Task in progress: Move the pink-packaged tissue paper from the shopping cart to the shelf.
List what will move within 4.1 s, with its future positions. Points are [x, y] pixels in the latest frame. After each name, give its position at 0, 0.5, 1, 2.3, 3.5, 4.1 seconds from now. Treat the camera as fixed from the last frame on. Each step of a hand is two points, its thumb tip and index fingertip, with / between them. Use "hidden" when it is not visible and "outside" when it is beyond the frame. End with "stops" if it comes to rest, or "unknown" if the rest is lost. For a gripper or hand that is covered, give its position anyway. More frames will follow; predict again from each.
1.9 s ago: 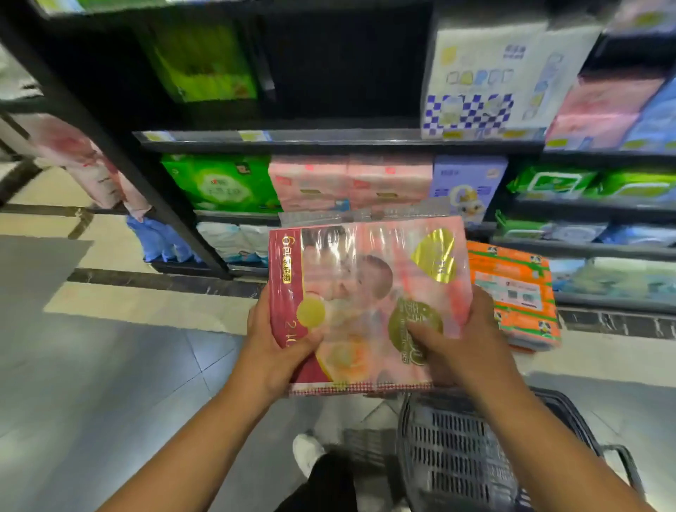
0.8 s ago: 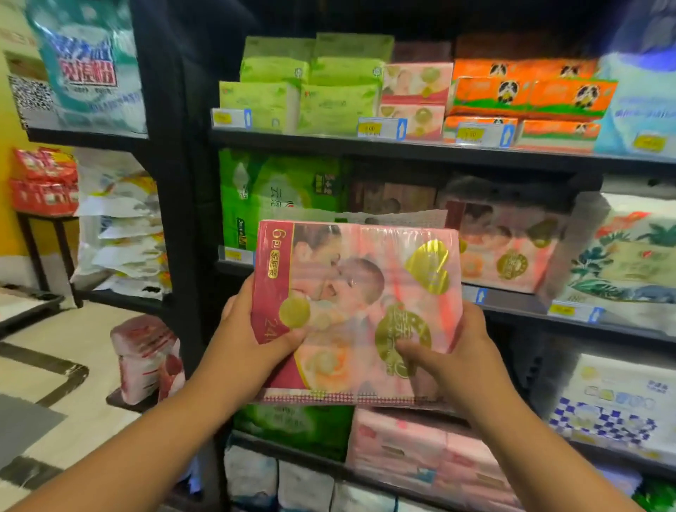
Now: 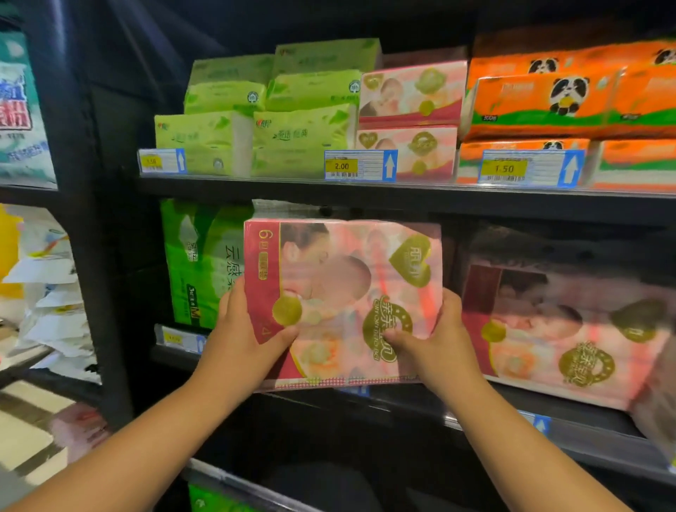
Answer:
pink tissue pack with mother and baby picture: [343, 303] [388, 305] [422, 315] [410, 301] [397, 284] [373, 273]
left hand: [300, 324]/[267, 270] [337, 313]/[300, 261] [348, 315]/[312, 262] [358, 346]/[374, 287] [366, 319]/[369, 292] [419, 444]/[422, 384]
right hand: [388, 331]/[426, 290] [406, 324]/[448, 310] [405, 332]/[465, 320] [410, 340]/[416, 327] [395, 341]/[406, 321] [472, 460]/[486, 416]

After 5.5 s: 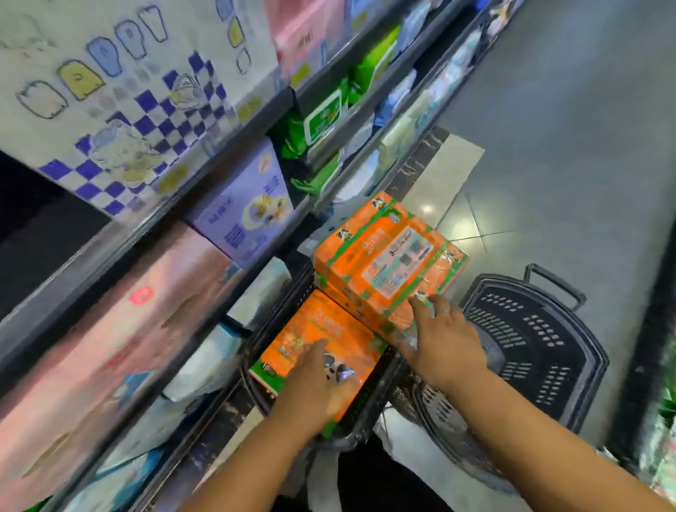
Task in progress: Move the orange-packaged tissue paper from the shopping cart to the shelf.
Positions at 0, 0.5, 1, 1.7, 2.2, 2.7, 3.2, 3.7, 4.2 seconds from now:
orange tissue pack with white barcode label: [391, 259] [378, 260] [367, 267] [207, 435] outside hidden outside outside outside
left hand: [360, 371]/[330, 330] [374, 278]/[333, 267] [360, 282]/[320, 266] [211, 459]/[137, 432] outside unknown
right hand: [392, 330]/[413, 289] [397, 248]/[424, 213] [387, 257]/[417, 243] [256, 399]/[324, 326] outside outside outside outside outside

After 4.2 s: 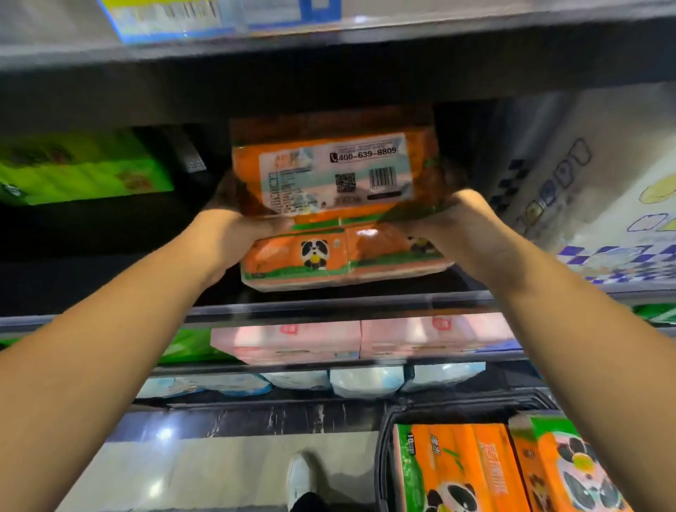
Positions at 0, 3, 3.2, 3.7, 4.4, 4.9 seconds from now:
orange tissue pack with white barcode label: [340, 201] [420, 85] [426, 96] [444, 145] stops
left hand: [292, 225]/[283, 183] [359, 173]/[344, 152] [356, 187]/[347, 129] [417, 308]/[418, 235] [478, 504]/[492, 453] outside/[514, 465]
right hand: [383, 221]/[380, 196] [419, 199]/[440, 166] [424, 216]/[435, 215] [450, 324]/[474, 274] outside/[528, 494] outside

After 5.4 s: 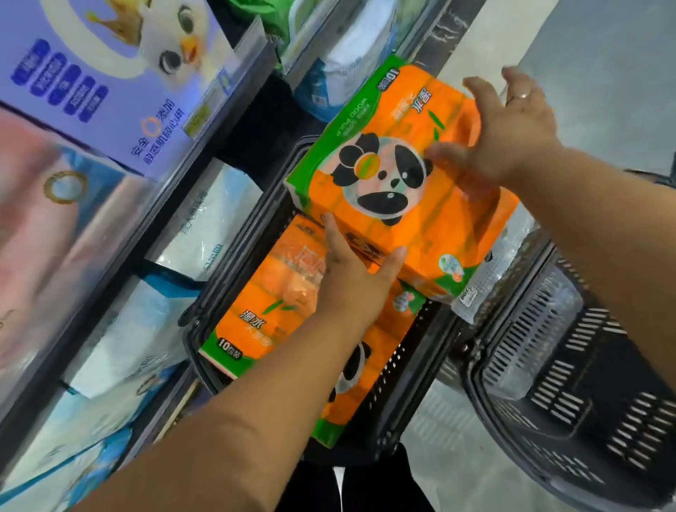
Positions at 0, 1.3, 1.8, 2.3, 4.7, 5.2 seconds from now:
orange panda tissue pack: [407, 179] [212, 342] hidden hidden hidden hidden
left hand: [404, 246]/[326, 204] [187, 352]/[95, 302] unknown
right hand: [428, 148]/[470, 80] [330, 316]/[375, 190] unknown

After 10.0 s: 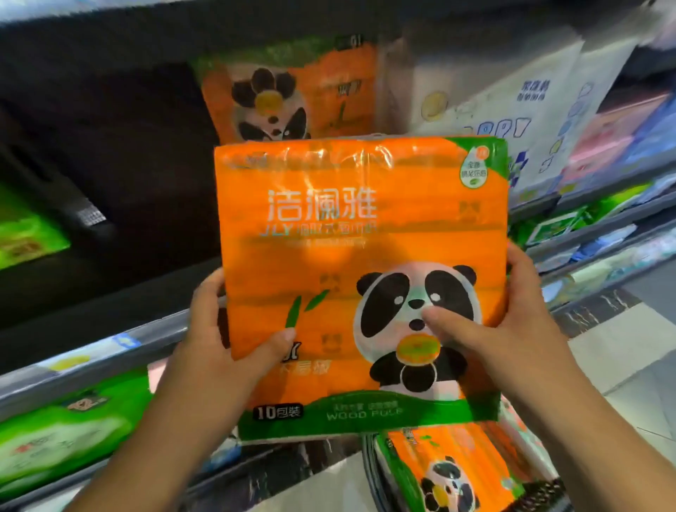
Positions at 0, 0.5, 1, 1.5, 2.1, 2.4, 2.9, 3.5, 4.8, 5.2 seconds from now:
orange panda tissue pack: [364, 287] [277, 188] [283, 171] [283, 142] [299, 128] [300, 133] [328, 198] hidden hidden hidden
orange panda tissue pack with pale side panel: [525, 438] [525, 438] [525, 438] [525, 438] [525, 438] [525, 438] [525, 438] [525, 438] [554, 411] [558, 401]
left hand: [293, 326]/[240, 257] [237, 235]/[154, 165] [242, 194]/[195, 148] [286, 210]/[220, 169] [297, 194]/[258, 195] [287, 211]/[220, 162] [371, 317]/[346, 263] [447, 431]/[447, 378] [478, 399]/[501, 380] [474, 401]/[491, 360]
right hand: [427, 311]/[478, 238] [348, 215]/[391, 137] [337, 161]/[364, 129] [347, 184]/[375, 143] [341, 206]/[348, 173] [345, 220]/[346, 180] [399, 307]/[404, 268] [483, 433]/[492, 394] [519, 455]/[541, 417] [537, 455]/[556, 411]

